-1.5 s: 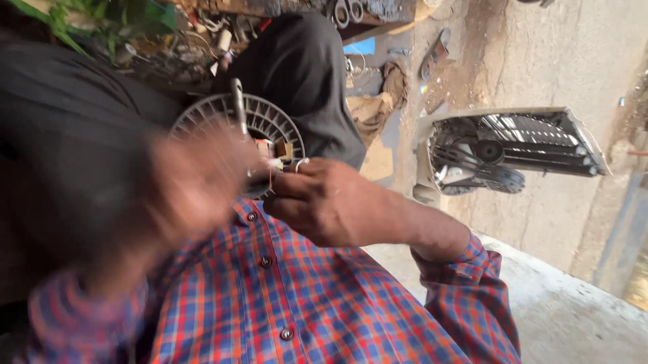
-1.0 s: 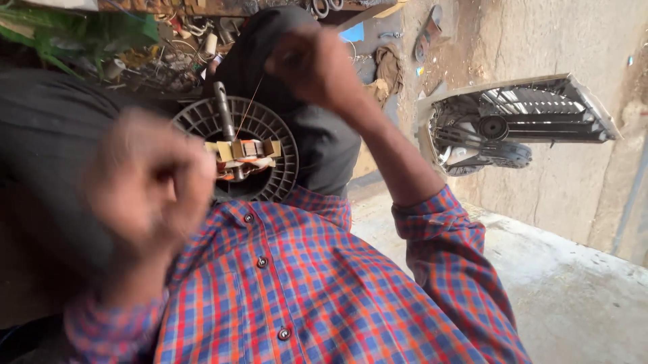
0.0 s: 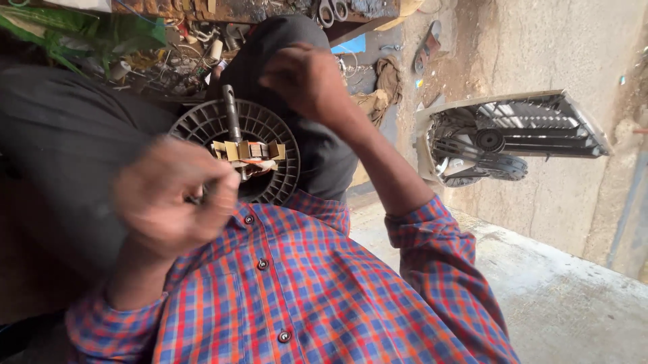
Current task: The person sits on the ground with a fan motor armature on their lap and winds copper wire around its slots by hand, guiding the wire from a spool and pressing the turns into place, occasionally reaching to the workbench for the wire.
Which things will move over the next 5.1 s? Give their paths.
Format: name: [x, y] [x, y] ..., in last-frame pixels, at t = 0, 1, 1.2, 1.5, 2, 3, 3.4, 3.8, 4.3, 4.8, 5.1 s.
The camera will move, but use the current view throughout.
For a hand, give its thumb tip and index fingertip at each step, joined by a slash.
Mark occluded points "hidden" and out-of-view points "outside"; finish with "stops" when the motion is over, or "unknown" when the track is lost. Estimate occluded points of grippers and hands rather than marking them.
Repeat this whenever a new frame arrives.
fan motor armature with steel shaft: [241, 157] [241, 157] [237, 154] [235, 156] [239, 159] [227, 152] [233, 150] [221, 152] [229, 146] [232, 150] [245, 159]
thin copper wire: [250, 109] [282, 93] [282, 96] [283, 100] [283, 107] [303, 90] [305, 87] [297, 91] [303, 89] [309, 89] [328, 77]
left hand: [233, 160]/[223, 160] [264, 119]/[243, 111] [254, 125]/[249, 112] [250, 191]/[256, 178] [235, 180]/[212, 135] [245, 159]/[251, 135] [237, 161]/[237, 139] [199, 162]/[196, 156] [215, 154]/[211, 147] [215, 157]/[212, 151] [218, 167]/[214, 158]
right hand: [248, 70]/[256, 60] [283, 47]/[298, 40] [283, 163]/[278, 152] [294, 214]/[281, 203] [296, 71]/[298, 63] [247, 173]/[245, 157] [245, 167]/[242, 151] [241, 173]/[240, 151] [241, 165]/[243, 142] [242, 155]/[242, 133] [219, 129]/[195, 122]

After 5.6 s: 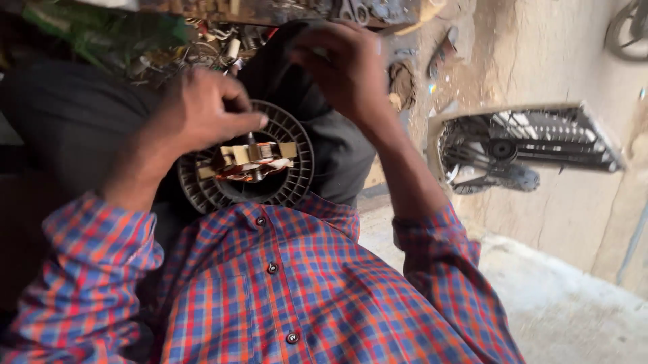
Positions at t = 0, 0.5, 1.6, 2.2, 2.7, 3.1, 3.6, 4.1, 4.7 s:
thin copper wire: [278, 101] [271, 188] hidden hidden [253, 127] [253, 124] [253, 119] [309, 164] [266, 114]
left hand: [264, 121]/[251, 113] [259, 162]/[259, 151] [255, 191]/[257, 179] [266, 115]/[253, 103] [254, 183]/[249, 178] [276, 115]/[264, 104] [253, 176]/[245, 176] [261, 123]/[257, 115] [240, 148]/[232, 148]
right hand: [282, 54]/[288, 44] [284, 226]/[269, 210] [279, 212]/[273, 201] [309, 159]/[298, 153] [263, 120]/[262, 113] [313, 92]/[319, 89] [256, 86]/[266, 75] [293, 193]/[288, 186] [273, 63]/[279, 58]

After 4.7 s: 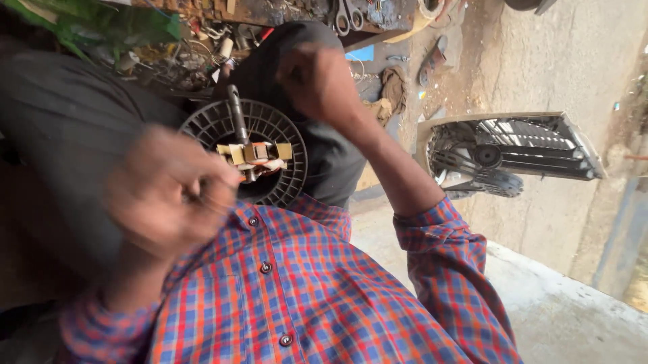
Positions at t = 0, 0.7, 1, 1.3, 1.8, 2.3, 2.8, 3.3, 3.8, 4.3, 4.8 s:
thin copper wire: [259, 116] [260, 108] [261, 105] [257, 110] [249, 120] [244, 123] [239, 127] [239, 126] [240, 126] [242, 124] [244, 122]
left hand: [234, 150]/[227, 150] [259, 200]/[264, 182] [242, 141]/[229, 140] [255, 124]/[245, 113] [244, 181]/[241, 178] [272, 190]/[277, 186] [244, 180]/[237, 175] [260, 119]/[249, 109] [240, 184]/[236, 181] [253, 127]/[251, 116] [238, 183]/[233, 180]
right hand: [267, 66]/[273, 61] [266, 190]/[253, 178] [265, 57]/[272, 48] [291, 180]/[280, 171] [244, 100]/[248, 89] [282, 190]/[269, 171] [235, 113]/[235, 103] [294, 174]/[289, 168] [251, 123]/[246, 117] [289, 172]/[280, 167] [246, 100]/[246, 93]

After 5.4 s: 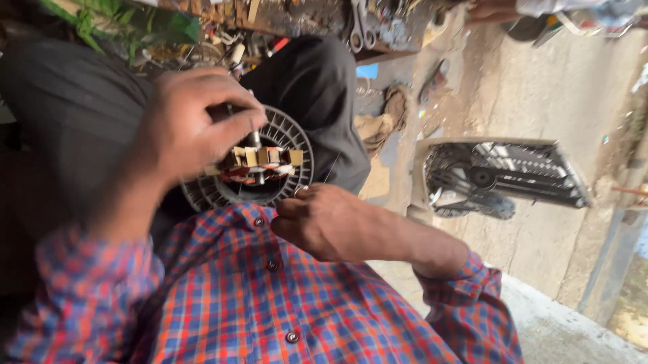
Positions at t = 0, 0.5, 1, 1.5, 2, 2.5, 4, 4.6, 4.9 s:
fan motor armature with steel shaft: [257, 161] [274, 159] [274, 159] [274, 159] [274, 159] [274, 159] [274, 159] [259, 157] [269, 156]
thin copper wire: [322, 170] [273, 116] [282, 188] [276, 117] [281, 188] [291, 93] hidden hidden hidden
left hand: [262, 122]/[261, 117] [266, 144]/[259, 146] [266, 145]/[262, 139] [265, 138]/[257, 136] [273, 159]/[274, 149] [284, 135]/[271, 130] [270, 207]/[273, 194] [293, 116]/[280, 102] [269, 186]/[262, 177]
right hand: [291, 233]/[291, 226] [293, 69]/[291, 66] [302, 238]/[293, 226] [291, 72]/[296, 65] [293, 228]/[280, 212] [302, 57]/[306, 51] [298, 216]/[289, 203] [321, 98]/[327, 92] [316, 108]/[327, 102]

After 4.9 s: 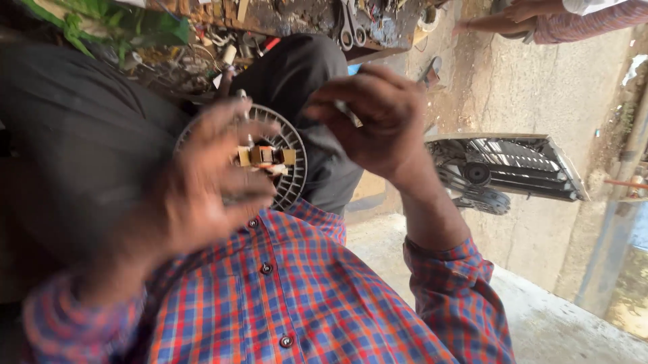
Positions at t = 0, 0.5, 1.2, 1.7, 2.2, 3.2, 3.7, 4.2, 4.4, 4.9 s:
fan motor armature with steel shaft: [259, 159] [249, 163] [245, 161] [246, 160] [245, 160] [246, 161] [246, 164] [247, 167] [253, 165] [246, 163]
thin copper wire: hidden [258, 149] [324, 165] [249, 133] hidden hidden hidden [252, 162] [262, 132] [325, 167]
left hand: [260, 189]/[253, 180] [267, 202]/[260, 192] [255, 119]/[249, 113] [242, 180]/[234, 180] [262, 128]/[251, 115] [267, 125]/[256, 111] [264, 209]/[261, 200] [252, 188]/[250, 181] [246, 177]/[234, 174] [257, 130]/[250, 123]
right hand: [304, 110]/[314, 104] [270, 127]/[281, 113] [283, 218]/[271, 209] [256, 110]/[258, 104] [293, 194]/[288, 186] [293, 167]/[289, 161] [289, 228]/[284, 215] [256, 147]/[257, 137] [271, 104]/[273, 99] [289, 228]/[284, 218]

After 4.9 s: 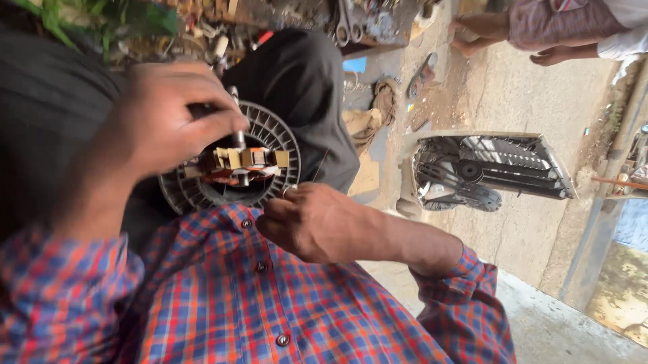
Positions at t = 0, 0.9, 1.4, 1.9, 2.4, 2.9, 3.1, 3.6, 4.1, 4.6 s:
thin copper wire: [320, 167] [275, 140] [249, 125] [327, 164] [257, 120] [323, 164] hidden hidden hidden hidden
left hand: [252, 129]/[244, 123] [258, 132]/[251, 122] [244, 178]/[238, 178] [251, 129]/[250, 120] [239, 171]/[229, 164] [253, 125]/[245, 117] [261, 196]/[264, 187] [278, 129]/[261, 115] [258, 205]/[262, 184] [279, 123]/[266, 112]
right hand: [284, 227]/[279, 218] [289, 196]/[272, 184] [258, 96]/[258, 91] [288, 226]/[285, 217] [266, 80]/[266, 74] [286, 234]/[278, 221] [275, 212]/[257, 196] [313, 79]/[318, 72] [270, 191]/[257, 176] [313, 75]/[316, 72]

